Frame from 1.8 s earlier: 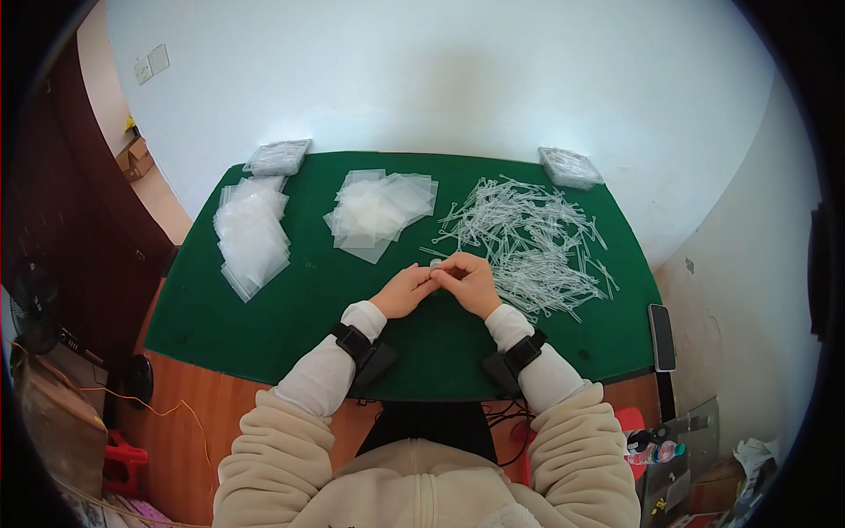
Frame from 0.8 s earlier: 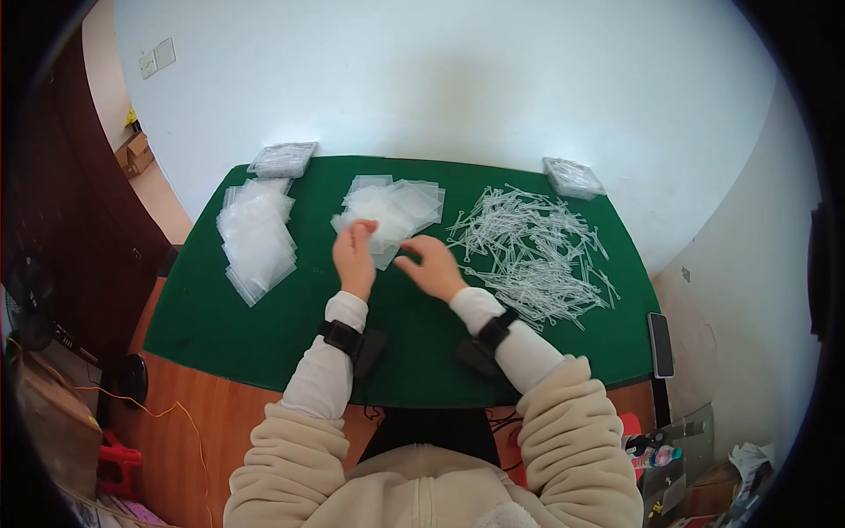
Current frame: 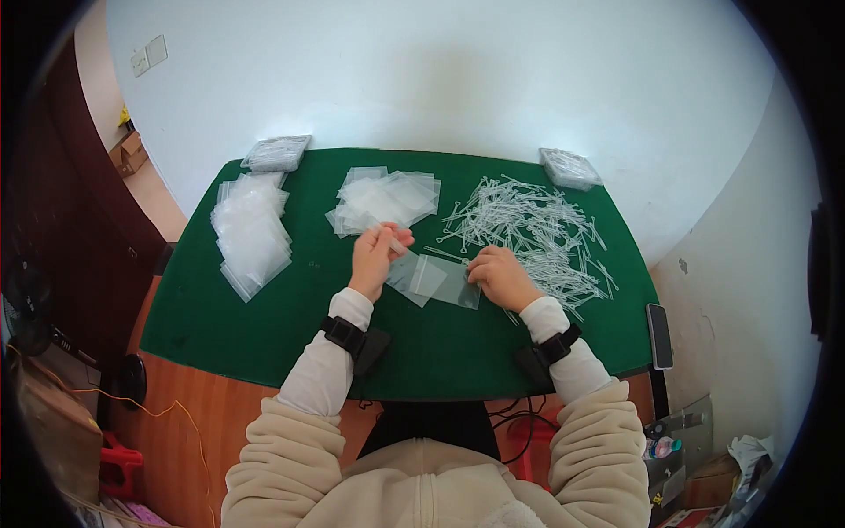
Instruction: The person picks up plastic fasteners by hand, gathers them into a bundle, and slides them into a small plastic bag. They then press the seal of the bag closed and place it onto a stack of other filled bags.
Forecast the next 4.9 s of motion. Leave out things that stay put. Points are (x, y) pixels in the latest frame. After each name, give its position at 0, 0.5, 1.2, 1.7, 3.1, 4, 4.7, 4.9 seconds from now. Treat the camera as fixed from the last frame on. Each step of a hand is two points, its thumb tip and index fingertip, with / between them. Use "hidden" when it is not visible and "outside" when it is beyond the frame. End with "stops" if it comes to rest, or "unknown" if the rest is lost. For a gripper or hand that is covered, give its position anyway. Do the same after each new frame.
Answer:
bundle of clear plastic fasteners: (389, 242) (389, 244) (394, 246) (407, 253) (431, 285) (432, 276) (423, 268) (424, 268)
small clear zip bag: (445, 281) (445, 279) (439, 272) (440, 269) (436, 289) (433, 282) (423, 266) (424, 268)
left hand: (387, 228)/(397, 226) (387, 232)/(395, 231) (393, 236)/(404, 235) (409, 246)/(420, 246) (430, 313)/(430, 305) (438, 266)/(433, 262) (413, 242)/(408, 240) (407, 239)/(405, 240)
right hand: (480, 280)/(472, 279) (418, 289)/(426, 248) (418, 279)/(433, 230) (420, 278)/(430, 233) (435, 270)/(451, 272) (440, 262)/(440, 244) (440, 257)/(440, 262) (444, 253)/(441, 260)

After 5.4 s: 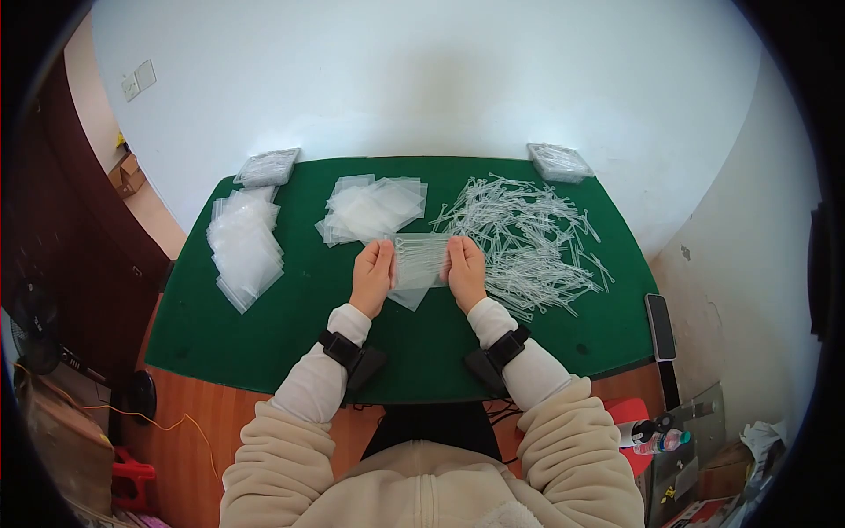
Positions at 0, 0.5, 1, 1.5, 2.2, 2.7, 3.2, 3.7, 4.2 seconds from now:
bundle of clear plastic fasteners: (420, 261) (394, 261) (415, 252) (407, 284) (426, 263) (436, 304) (427, 304) (432, 290) (432, 301)
small clear zip bag: (420, 261) (394, 260) (414, 250) (407, 284) (424, 262) (436, 304) (427, 302) (432, 286) (432, 299)
left hand: (386, 240)/(391, 260) (380, 239)/(384, 238) (358, 232)/(360, 218) (396, 257)/(390, 269) (396, 249)/(398, 257) (420, 278)/(418, 282) (414, 268)/(413, 272) (406, 264)/(401, 264) (411, 275)/(410, 269)
right hand: (453, 238)/(446, 251) (441, 246)/(442, 245) (417, 273)/(412, 260) (417, 284)/(416, 283) (450, 240)/(449, 257) (433, 252)/(432, 264) (422, 264)/(420, 268) (439, 248)/(437, 254) (423, 271)/(425, 269)

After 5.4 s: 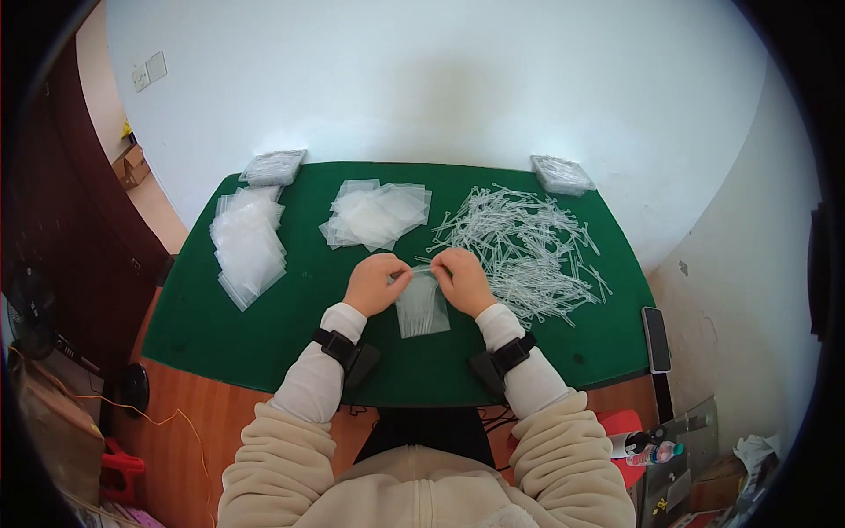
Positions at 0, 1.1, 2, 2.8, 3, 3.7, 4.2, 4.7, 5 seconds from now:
bundle of clear plastic fasteners: (421, 305) (425, 301) (429, 303) (431, 303) (424, 310) (424, 309) (436, 301) (446, 305) (447, 310)
small clear zip bag: (421, 302) (427, 299) (429, 300) (431, 300) (424, 307) (424, 307) (436, 296) (443, 301) (444, 307)
left hand: (408, 275)/(405, 273) (404, 273)/(402, 272) (402, 277)/(399, 275) (403, 277)/(401, 274) (410, 282)/(408, 279) (411, 280)/(409, 280) (409, 276)/(407, 276) (410, 267)/(414, 257) (424, 280)/(430, 268)

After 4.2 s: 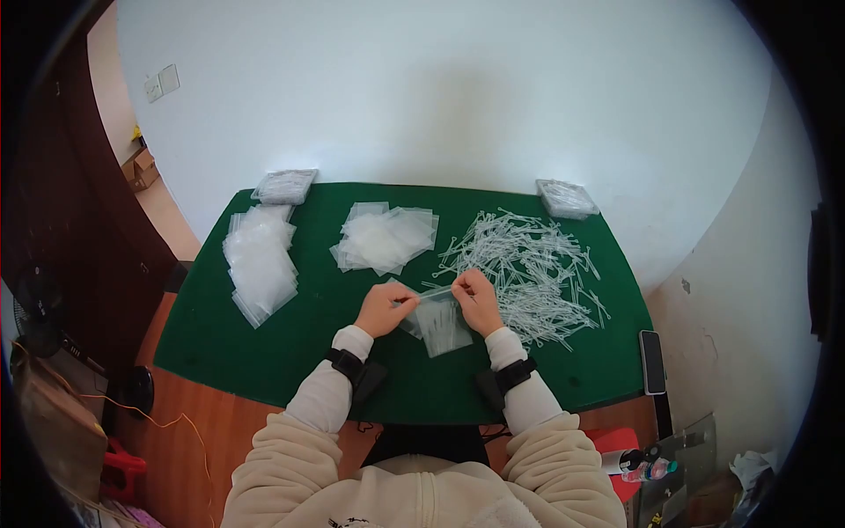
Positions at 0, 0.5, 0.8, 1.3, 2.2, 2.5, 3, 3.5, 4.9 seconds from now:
left hand: (416, 303)/(414, 303) (417, 295)/(421, 286) (430, 309)/(436, 297) (428, 312)/(425, 314) (414, 297)/(412, 301) (423, 304)/(422, 307) (418, 299)/(421, 304) (414, 298)/(417, 304) (414, 305)/(417, 312)
right hand: (454, 288)/(455, 288) (451, 284)/(450, 292) (436, 298)/(433, 304) (434, 307)/(434, 310) (449, 290)/(449, 293) (437, 303)/(437, 302) (450, 296)/(448, 300) (458, 289)/(456, 293) (451, 296)/(453, 302)

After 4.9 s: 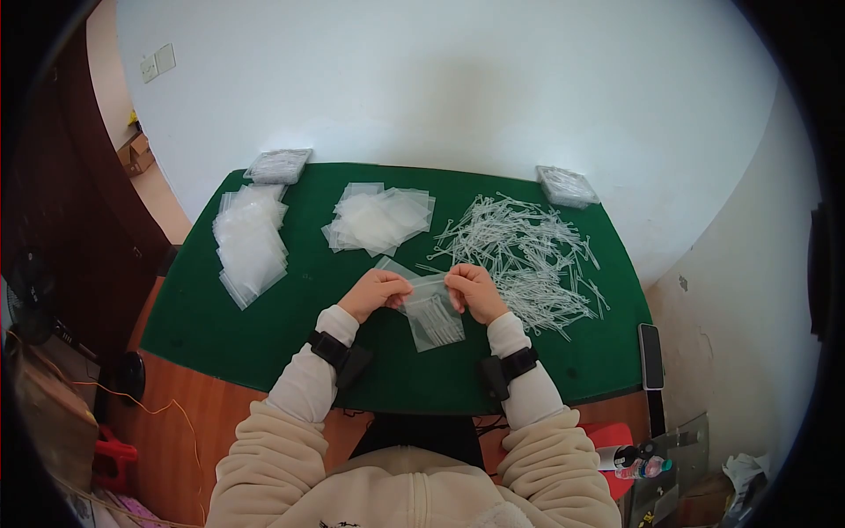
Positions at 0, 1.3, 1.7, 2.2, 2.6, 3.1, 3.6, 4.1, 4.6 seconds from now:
bundle of clear plastic fasteners: (434, 318) (432, 313) (442, 302) (432, 339) (439, 324) (438, 321) (431, 329) (425, 295) (431, 285)
small clear zip bag: (433, 313) (432, 309) (442, 297) (430, 333) (437, 319) (436, 317) (429, 324) (423, 292) (427, 282)
left hand: (408, 287)/(411, 294) (413, 284)/(411, 294) (403, 276)/(405, 289) (423, 300)/(422, 308) (418, 297)/(418, 304) (406, 276)/(408, 284) (421, 300)/(417, 304) (411, 278)/(410, 280) (405, 277)/(402, 278)
right hand: (447, 279)/(449, 285) (446, 277)/(451, 289) (462, 265)/(465, 276) (427, 296)/(432, 305) (444, 279)/(450, 289) (445, 281)/(448, 290) (434, 285)/(437, 293) (441, 276)/(442, 283) (454, 266)/(456, 273)

